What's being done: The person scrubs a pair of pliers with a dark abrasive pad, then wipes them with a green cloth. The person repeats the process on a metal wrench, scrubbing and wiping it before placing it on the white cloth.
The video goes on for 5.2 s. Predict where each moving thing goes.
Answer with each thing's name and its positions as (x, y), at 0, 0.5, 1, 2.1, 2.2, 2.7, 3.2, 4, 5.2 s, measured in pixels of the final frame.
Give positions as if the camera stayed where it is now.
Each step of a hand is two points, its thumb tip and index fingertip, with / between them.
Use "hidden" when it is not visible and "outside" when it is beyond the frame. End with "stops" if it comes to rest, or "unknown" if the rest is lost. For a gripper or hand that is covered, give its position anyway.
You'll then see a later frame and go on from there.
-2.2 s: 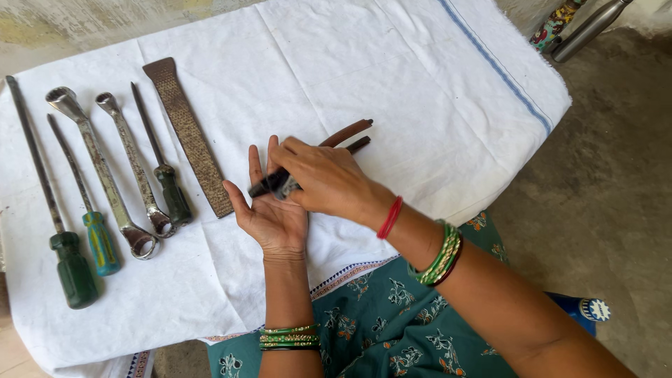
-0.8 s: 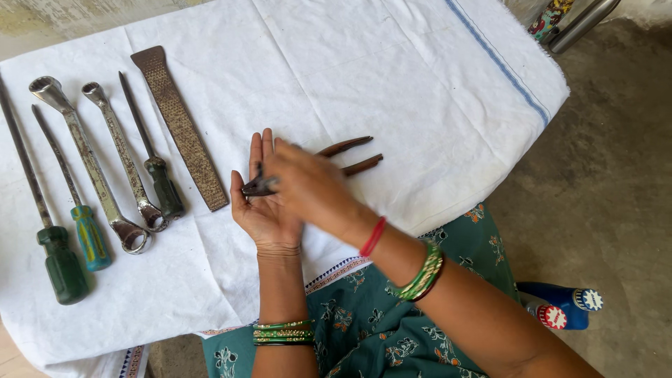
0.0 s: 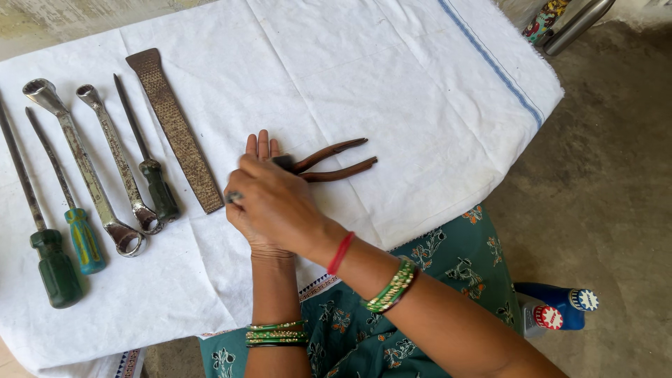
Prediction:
dark grey checked rag: (237, 195) (237, 198) (270, 144) (254, 186) (278, 184) (271, 172) (253, 190) (236, 184) (283, 204)
left hand: (236, 174)/(252, 129) (235, 175)/(254, 134) (230, 178)/(251, 139) (228, 174)/(252, 134) (227, 172)/(254, 135) (222, 176)/(247, 137) (215, 183)/(244, 136) (206, 187)/(245, 140) (209, 179)/(255, 135)
right hand: (243, 199)/(243, 189) (243, 203)/(245, 190) (271, 151)/(271, 140) (262, 190)/(266, 174) (277, 177)/(286, 166) (269, 176)/(267, 166) (250, 211)/(238, 207) (233, 191)/(242, 182) (263, 176)/(272, 162)

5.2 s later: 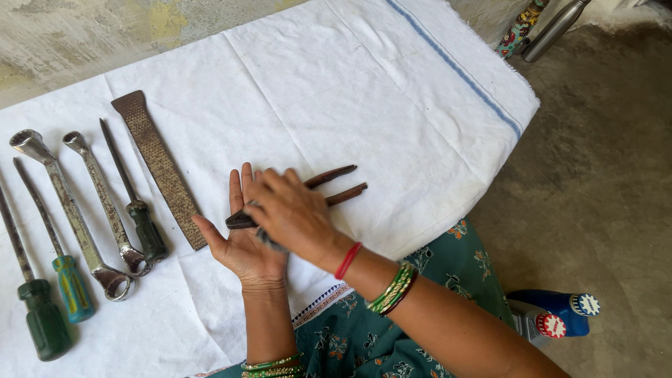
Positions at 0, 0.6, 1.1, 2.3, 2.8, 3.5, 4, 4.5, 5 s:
pliers with reddish-brown handles: (292, 201) (290, 201) (298, 200) (302, 203) (287, 206) (289, 208) (256, 245) (218, 269) (212, 284)
dark grey checked rag: (269, 237) (272, 236) (254, 240) (254, 227) (283, 227) (291, 219) (326, 224) (276, 294) (290, 317)
left hand: (192, 221)/(237, 172) (192, 219)/(237, 171) (200, 216)/(238, 172) (206, 214)/(249, 178) (201, 214)/(237, 173) (233, 206)/(234, 174) (148, 246)/(172, 197) (100, 228)/(138, 205) (108, 206)/(150, 192)
right hand: (246, 212)/(255, 197) (251, 211)/(256, 195) (233, 221)/(242, 207) (238, 203)/(247, 197) (267, 200)/(274, 194) (271, 190)/(282, 189) (302, 191)/(312, 191) (238, 292)/(231, 246) (243, 291)/(246, 263)

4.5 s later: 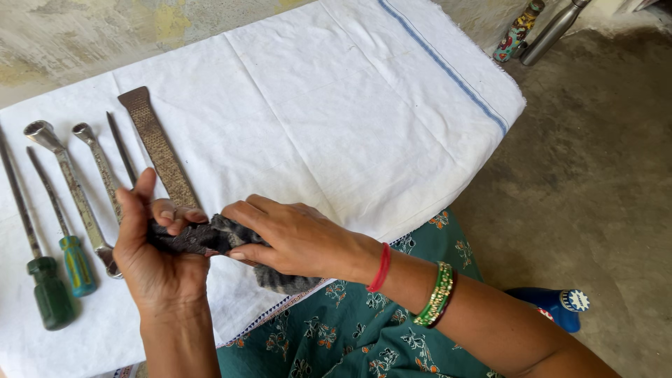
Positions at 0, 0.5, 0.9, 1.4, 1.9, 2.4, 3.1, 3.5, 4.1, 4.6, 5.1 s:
pliers with reddish-brown handles: (215, 240) (207, 249) (217, 276) (198, 244) (194, 261) (198, 266) (142, 272) (141, 278) (157, 260) (125, 277) (127, 273)
dark grey checked rag: (265, 260) (277, 282) (297, 295) (239, 293) (236, 256) (271, 296) (248, 287) (283, 248) (178, 248) (268, 313) (258, 296)
left hand: (112, 196)/(146, 178) (119, 173)/(155, 162) (125, 177)/(165, 178) (155, 211)/(155, 188) (141, 220)/(169, 179) (155, 214)/(172, 170) (78, 231)/(59, 194) (106, 255)/(94, 206) (95, 254)/(136, 224) (44, 270)/(83, 236) (52, 265)/(88, 238)
right hand: (230, 255)/(226, 216) (234, 254)/(239, 232) (234, 258)/(240, 271) (225, 277)/(219, 251) (228, 268)/(228, 234) (221, 259)/(235, 251) (240, 292)/(243, 256) (240, 206)/(238, 216) (158, 269)/(191, 238) (200, 306)/(235, 281) (215, 300)/(251, 282)

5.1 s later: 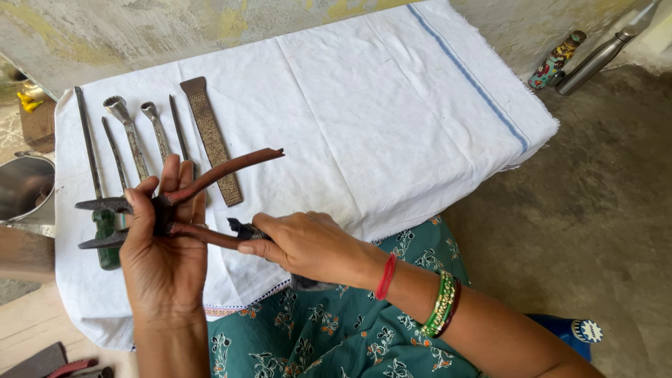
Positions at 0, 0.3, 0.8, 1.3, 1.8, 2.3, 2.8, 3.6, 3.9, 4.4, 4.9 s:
pliers with reddish-brown handles: (176, 213) (209, 201) (184, 215) (206, 221) (220, 232) (210, 237) (193, 241) (205, 235) (211, 238) (206, 237) (200, 236)
dark grey checked rag: (275, 252) (247, 244) (266, 187) (214, 207) (263, 229) (252, 233) (279, 275) (250, 252) (305, 267) (292, 284) (251, 252)
left hand: (126, 195)/(153, 180) (167, 183)/(190, 175) (145, 188)/(172, 175) (169, 190)/(200, 171) (190, 195)/(218, 177) (186, 199)/(202, 176) (163, 204)/(180, 176) (179, 197)/(189, 173) (180, 197)/(199, 169) (177, 199)/(192, 174) (172, 198)/(187, 176)
right hand: (241, 247)/(271, 242) (209, 214)/(224, 206) (240, 206)/(270, 188) (216, 228)/(217, 185) (259, 247)/(263, 220) (250, 238)/(251, 220) (222, 218)/(235, 238) (249, 257)/(242, 228) (249, 226)/(252, 245) (244, 242)/(259, 242) (245, 264)/(241, 226)

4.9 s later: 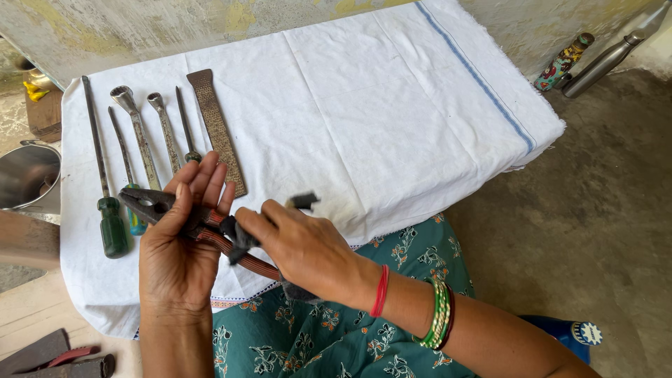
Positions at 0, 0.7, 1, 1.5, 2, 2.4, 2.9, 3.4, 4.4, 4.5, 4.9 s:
pliers with reddish-brown handles: (207, 226) (216, 221) (217, 216) (196, 225) (170, 226) (225, 234) (228, 229) (219, 233) (212, 237) (213, 236) (210, 231)
dark grey checked rag: (257, 244) (290, 275) (301, 247) (265, 213) (262, 228) (249, 238) (269, 240) (225, 210) (235, 216) (249, 243) (256, 241)
left hand: (181, 187)/(196, 167) (200, 191)/(208, 169) (213, 202)/(231, 195) (191, 203)/(211, 203) (166, 201)/(177, 207) (228, 221)/(231, 215) (232, 220)/(238, 221) (214, 219)/(224, 225) (187, 212)/(207, 218) (189, 211)/(209, 222) (184, 210)/(206, 209)
right hand: (251, 255)/(248, 217) (245, 237)/(259, 221) (254, 190)/(270, 194) (226, 204)/(245, 172) (240, 198)/(249, 191) (203, 189)/(228, 195) (214, 166)/(244, 169) (247, 234)/(211, 188) (246, 252)/(215, 215) (240, 253)/(229, 215) (255, 241)/(235, 213)

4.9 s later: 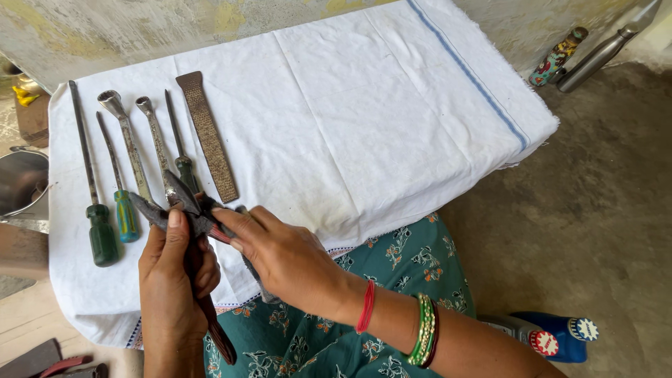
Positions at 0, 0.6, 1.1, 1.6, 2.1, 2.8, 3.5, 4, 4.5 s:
pliers with reddish-brown handles: (200, 236) (210, 238) (208, 241) (173, 231) (158, 235) (113, 231) (182, 217) (175, 214) (188, 216)
dark grey checked rag: (247, 247) (266, 262) (225, 227) (238, 272) (260, 266) (196, 202) (261, 269) (208, 240) (235, 267)
left hand: (173, 216)/(196, 214) (187, 216)/(211, 222) (180, 212)/(210, 208) (130, 206)/(168, 198) (106, 217)/(154, 210) (55, 234)/(95, 210) (143, 224)/(172, 206) (133, 219)/(154, 198) (151, 217)/(164, 197)
right hand: (246, 247)/(224, 218) (237, 227)/(231, 233) (246, 256)/(209, 217) (224, 258)/(206, 215) (225, 221)/(223, 251) (227, 231)/(209, 181) (207, 240)/(220, 239) (222, 269)/(171, 241) (208, 238)/(216, 242)

